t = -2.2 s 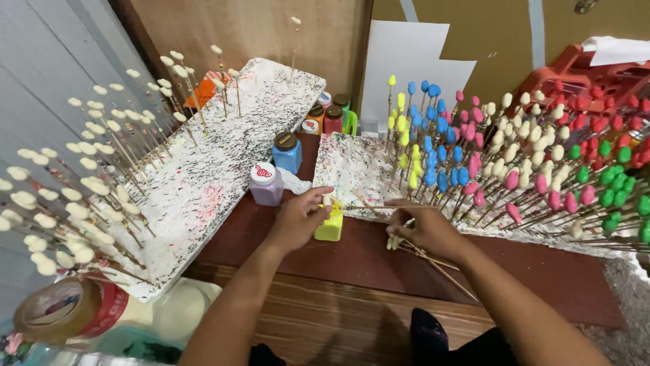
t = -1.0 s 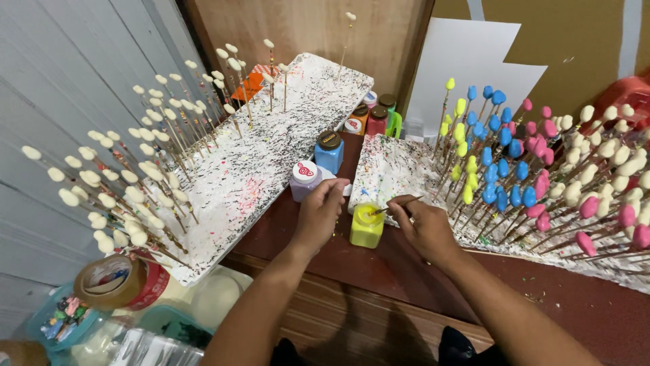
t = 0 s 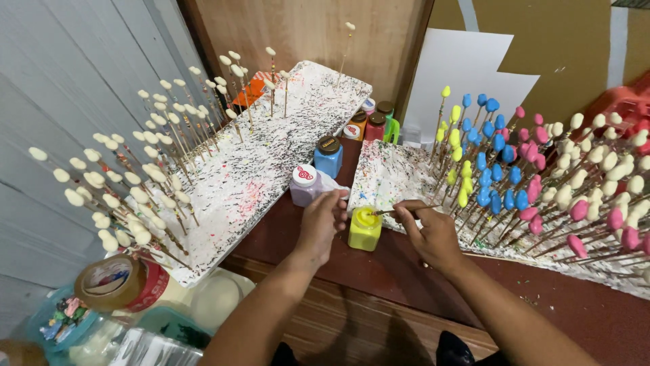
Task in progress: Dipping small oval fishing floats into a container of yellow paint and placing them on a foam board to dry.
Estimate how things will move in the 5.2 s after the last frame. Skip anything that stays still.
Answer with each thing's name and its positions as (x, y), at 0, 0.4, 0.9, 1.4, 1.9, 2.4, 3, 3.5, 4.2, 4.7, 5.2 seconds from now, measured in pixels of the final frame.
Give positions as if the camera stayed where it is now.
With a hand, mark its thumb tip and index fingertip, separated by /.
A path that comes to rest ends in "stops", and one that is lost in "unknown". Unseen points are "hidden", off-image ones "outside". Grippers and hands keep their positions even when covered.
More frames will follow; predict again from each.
left hand: (336, 192)/(347, 193) (378, 214)/(387, 224) (381, 221)/(391, 226) (383, 226)/(384, 224) (371, 238)/(353, 206) (374, 236)/(359, 207) stops
right hand: (400, 210)/(396, 208) (413, 221)/(405, 221) (420, 230)/(411, 219) (398, 239)/(389, 220) (401, 235)/(386, 220) (404, 238)/(389, 219) (403, 240)/(386, 225) stops

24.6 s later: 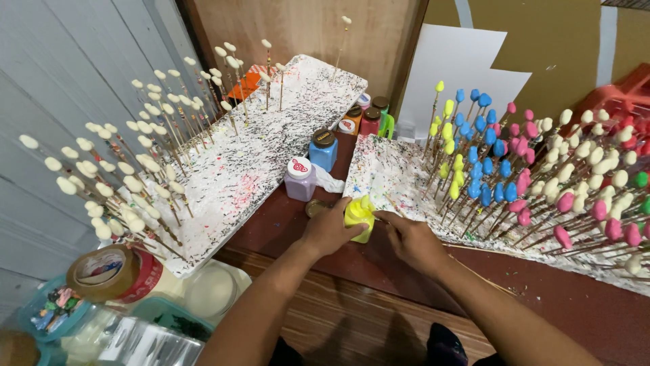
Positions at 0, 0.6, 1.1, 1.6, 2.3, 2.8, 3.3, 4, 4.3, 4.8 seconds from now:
oval fishing float on a thin stick: (365, 203) (366, 202) (365, 207) (365, 206) (364, 207) (385, 198) (399, 196) (438, 190) (431, 165) (439, 169)
left hand: (366, 227)/(352, 199) (367, 227)/(352, 199) (366, 227)/(351, 199) (366, 226)/(350, 198) (366, 226)/(352, 198) (367, 215)/(353, 202) (398, 218)/(396, 203) (432, 211)/(433, 205) (429, 186)/(428, 183) (437, 187)/(436, 184)
right hand: (391, 231)/(377, 217) (395, 228)/(385, 211) (392, 228)/(382, 215) (393, 229)/(383, 215) (391, 230)/(380, 215) (394, 219)/(396, 212) (404, 217)/(407, 211) (431, 218)/(431, 212) (449, 237)/(446, 230) (448, 242)/(445, 232)

